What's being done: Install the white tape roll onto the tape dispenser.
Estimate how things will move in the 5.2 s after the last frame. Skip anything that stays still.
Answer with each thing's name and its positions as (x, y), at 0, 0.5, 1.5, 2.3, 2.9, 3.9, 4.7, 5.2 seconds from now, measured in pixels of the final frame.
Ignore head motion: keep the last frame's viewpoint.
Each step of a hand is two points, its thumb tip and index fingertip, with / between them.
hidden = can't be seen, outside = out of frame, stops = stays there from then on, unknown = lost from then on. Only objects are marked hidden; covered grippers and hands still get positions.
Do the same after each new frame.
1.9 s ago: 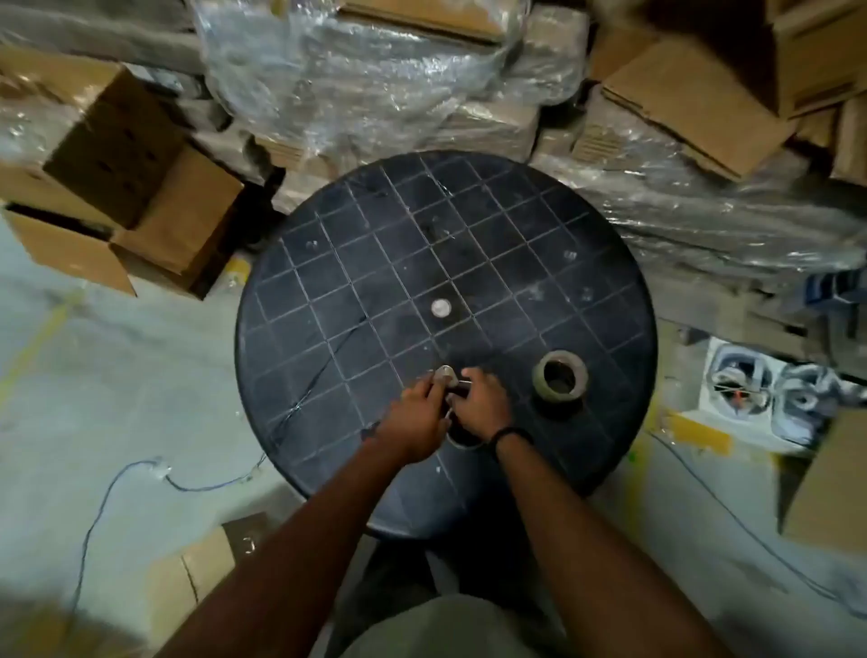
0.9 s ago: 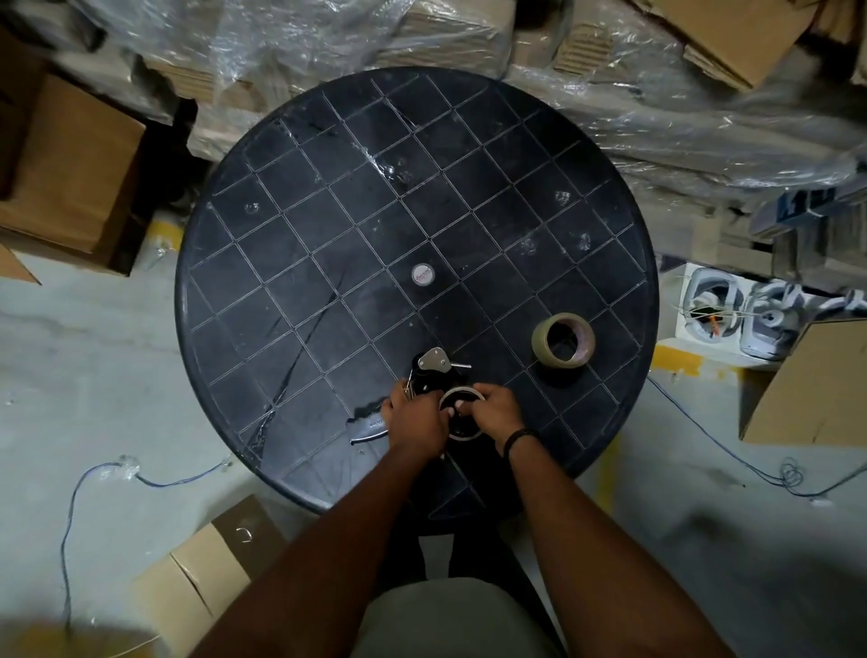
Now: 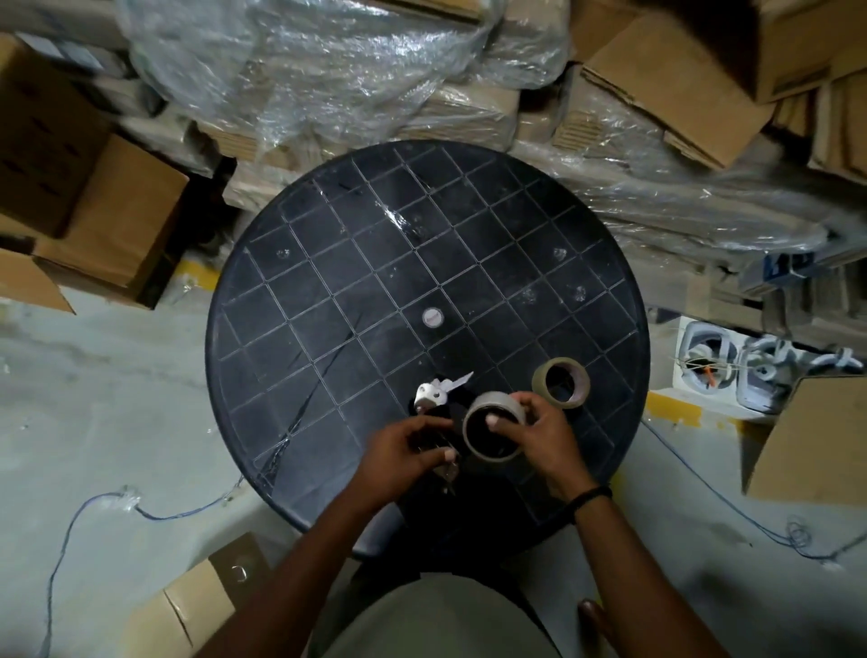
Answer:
black and metal tape dispenser: (432, 434) (436, 381) (530, 398) (538, 368) (566, 351) (484, 405) (453, 426) (448, 432)
white tape roll: (494, 426) (497, 394) (551, 288) (530, 270) (592, 233) (482, 315) (443, 369) (443, 397)
left hand: (452, 458)/(450, 420) (454, 413)/(442, 397) (495, 331)/(538, 188) (457, 305)/(430, 187) (514, 322)/(533, 124) (454, 337)/(458, 270) (424, 384)/(423, 355) (439, 407)/(435, 386)
right hand: (485, 421)/(501, 404) (498, 379)/(493, 379) (556, 318)/(574, 195) (597, 265)/(666, 132) (673, 230)/(674, 93) (479, 315)/(469, 255) (466, 371)/(436, 343) (446, 405)/(439, 384)

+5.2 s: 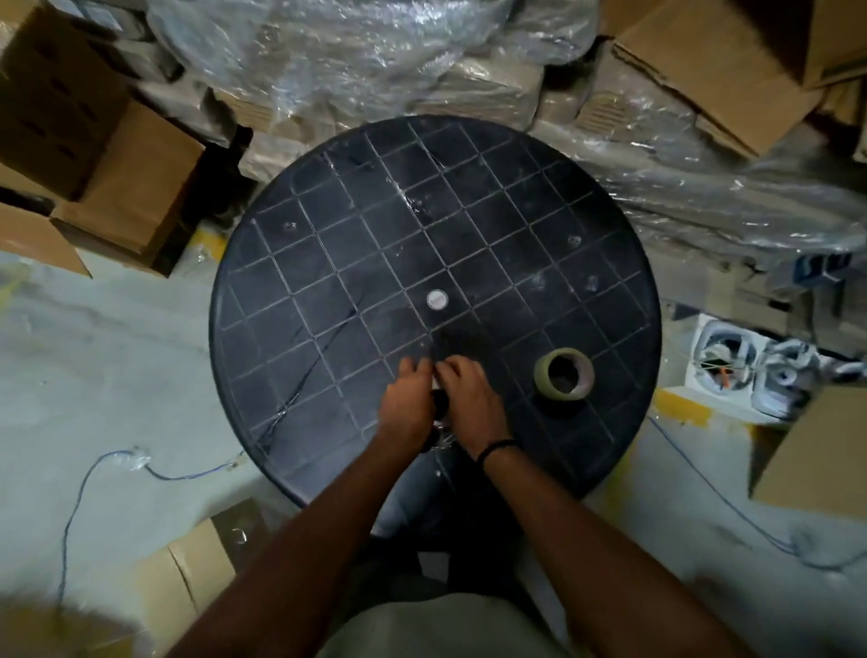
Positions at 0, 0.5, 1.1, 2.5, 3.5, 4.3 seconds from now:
black and metal tape dispenser: (442, 418) (446, 425) (452, 427) (467, 429) (460, 432) (455, 421)
white tape roll: (439, 383) (448, 379) (457, 376) (476, 384) (476, 400) (495, 333)
left hand: (435, 392)/(432, 371) (441, 406)/(432, 360) (471, 427)/(429, 376) (480, 444)/(457, 375) (475, 445)/(461, 374) (478, 392)/(464, 324)
right hand: (441, 390)/(436, 369) (439, 394)/(442, 348) (444, 392)/(443, 356) (478, 410)/(464, 376) (460, 425)/(467, 378) (478, 353)/(488, 306)

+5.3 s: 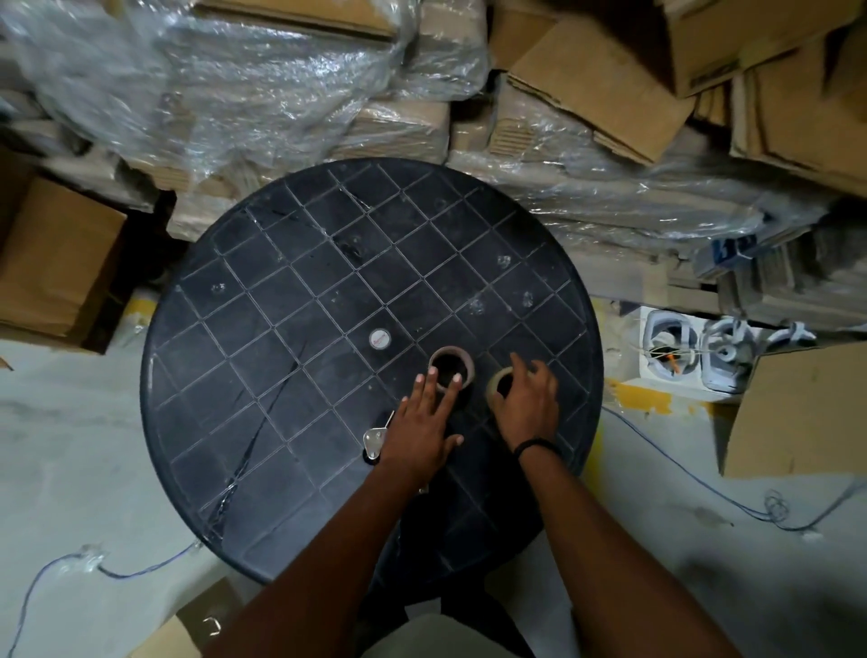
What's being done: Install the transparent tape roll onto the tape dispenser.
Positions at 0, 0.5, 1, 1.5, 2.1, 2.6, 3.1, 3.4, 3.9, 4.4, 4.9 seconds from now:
black and metal tape dispenser: (404, 453) (410, 450) (408, 460) (400, 461) (386, 455) (399, 433) (395, 439) (394, 440) (394, 433) (386, 437) (393, 433)
yellowish transparent tape roll: (508, 388) (515, 390) (463, 435) (434, 445) (415, 438) (434, 437) (428, 447) (427, 445) (426, 445) (423, 444) (439, 434)
left hand: (461, 436)/(454, 374) (472, 455)/(476, 398) (432, 469)/(416, 428) (383, 490)/(403, 454) (379, 455)/(383, 438) (406, 453)/(384, 414) (401, 463)/(388, 417) (390, 457)/(388, 417) (381, 405)/(384, 414) (360, 419)/(364, 414) (409, 444)/(410, 435)
right hand: (498, 393)/(515, 356) (492, 412)/(515, 392) (442, 464)/(491, 417) (409, 484)/(452, 417) (391, 477)/(428, 412) (422, 475)/(436, 405) (422, 473)/(389, 403) (407, 453)/(395, 403) (406, 419)/(394, 391) (420, 417)/(401, 384) (456, 450)/(447, 428)

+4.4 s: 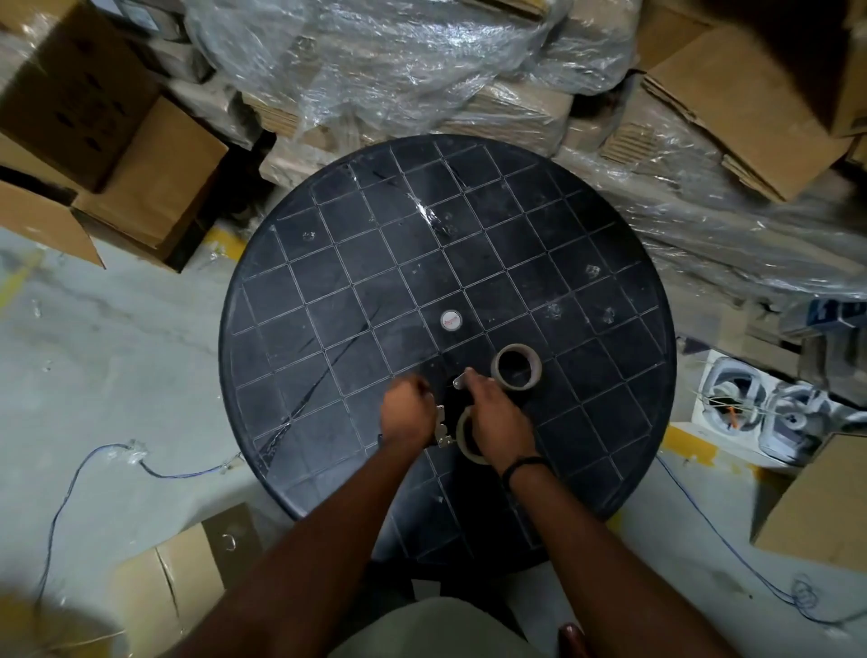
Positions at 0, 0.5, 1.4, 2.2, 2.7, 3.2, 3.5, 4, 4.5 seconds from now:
yellowish transparent tape roll: (478, 434) (498, 430) (544, 432) (546, 438) (539, 436) (531, 422) (509, 421) (505, 409) (499, 438)
left hand: (424, 394)/(428, 390) (470, 431)/(470, 423) (530, 433)/(523, 428) (515, 432)/(506, 430) (499, 436)/(476, 407) (484, 429)/(480, 421) (451, 419)/(455, 400) (443, 421)/(433, 393) (433, 405)/(426, 407)
right hand: (483, 407)/(470, 371) (514, 449)/(507, 425) (576, 453)/(602, 395) (593, 458)/(603, 404) (585, 453)/(596, 402) (555, 433)/(556, 368) (536, 415)/(561, 366) (533, 416)/(534, 394) (517, 432)/(501, 406)

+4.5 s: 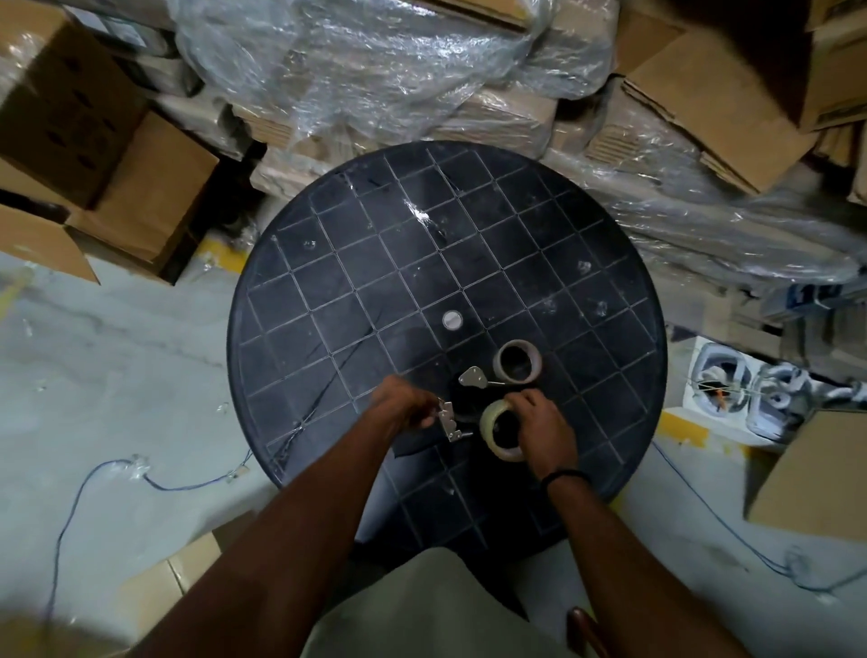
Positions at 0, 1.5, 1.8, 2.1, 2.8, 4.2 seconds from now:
black and metal tape dispenser: (463, 412) (463, 412) (463, 412) (463, 412) (463, 412) (444, 401)
yellowish transparent tape roll: (507, 430) (483, 427) (482, 429) (481, 426) (478, 425) (499, 421)
left hand: (443, 403)/(436, 404) (459, 367)/(445, 369) (441, 343)/(432, 342) (444, 389)/(445, 387) (439, 384)/(426, 394) (469, 331)/(455, 369)
right hand: (524, 424)/(507, 400) (469, 448)/(496, 397) (470, 453)/(488, 397) (463, 448)/(480, 400) (462, 427)/(467, 411) (455, 368)/(470, 356)

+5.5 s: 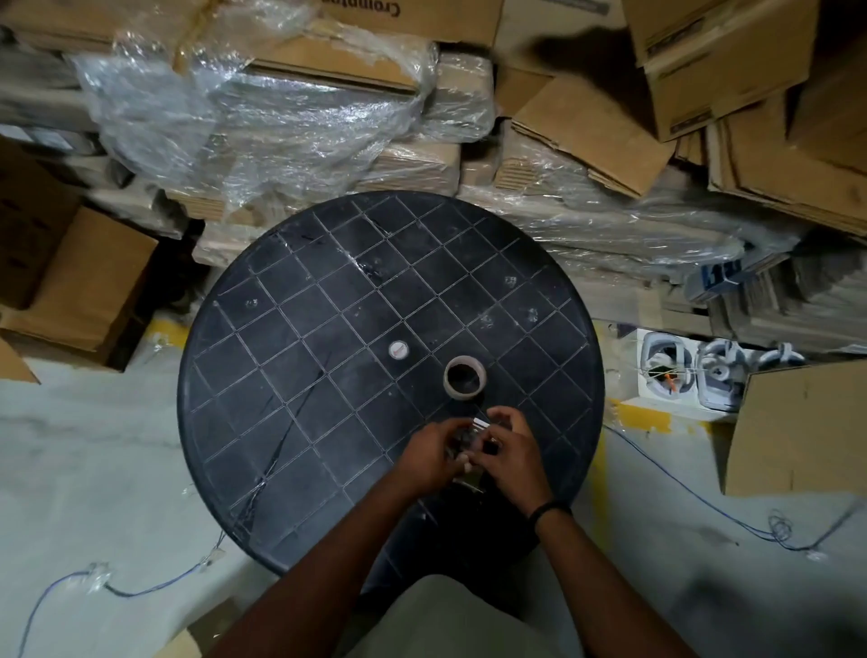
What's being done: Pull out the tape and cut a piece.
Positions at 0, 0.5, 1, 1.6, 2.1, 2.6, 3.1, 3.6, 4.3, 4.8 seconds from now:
black and metal tape dispenser: (469, 453) (498, 476) (495, 477) (495, 477) (495, 471) (496, 472) (496, 478) (495, 502) (491, 485) (491, 476)
yellowish transparent tape roll: (469, 476) (498, 494) (496, 496) (493, 485) (493, 481) (495, 482) (497, 494) (497, 518) (491, 496) (493, 487)
left hand: (470, 462)/(472, 424) (504, 478)/(494, 458) (495, 471)/(487, 458) (498, 443)/(486, 448) (487, 441)/(482, 432) (484, 453)/(485, 440) (483, 478)/(487, 465) (481, 493)/(483, 487) (501, 527)/(474, 475) (472, 487)/(476, 468)
right hand: (465, 457)/(475, 446) (503, 476)/(510, 475) (501, 471)/(494, 462) (498, 453)/(508, 448) (495, 454)/(503, 419) (505, 458)/(493, 442) (492, 508)/(491, 459) (510, 574)/(500, 508) (504, 515)/(495, 480) (496, 473)/(484, 456)

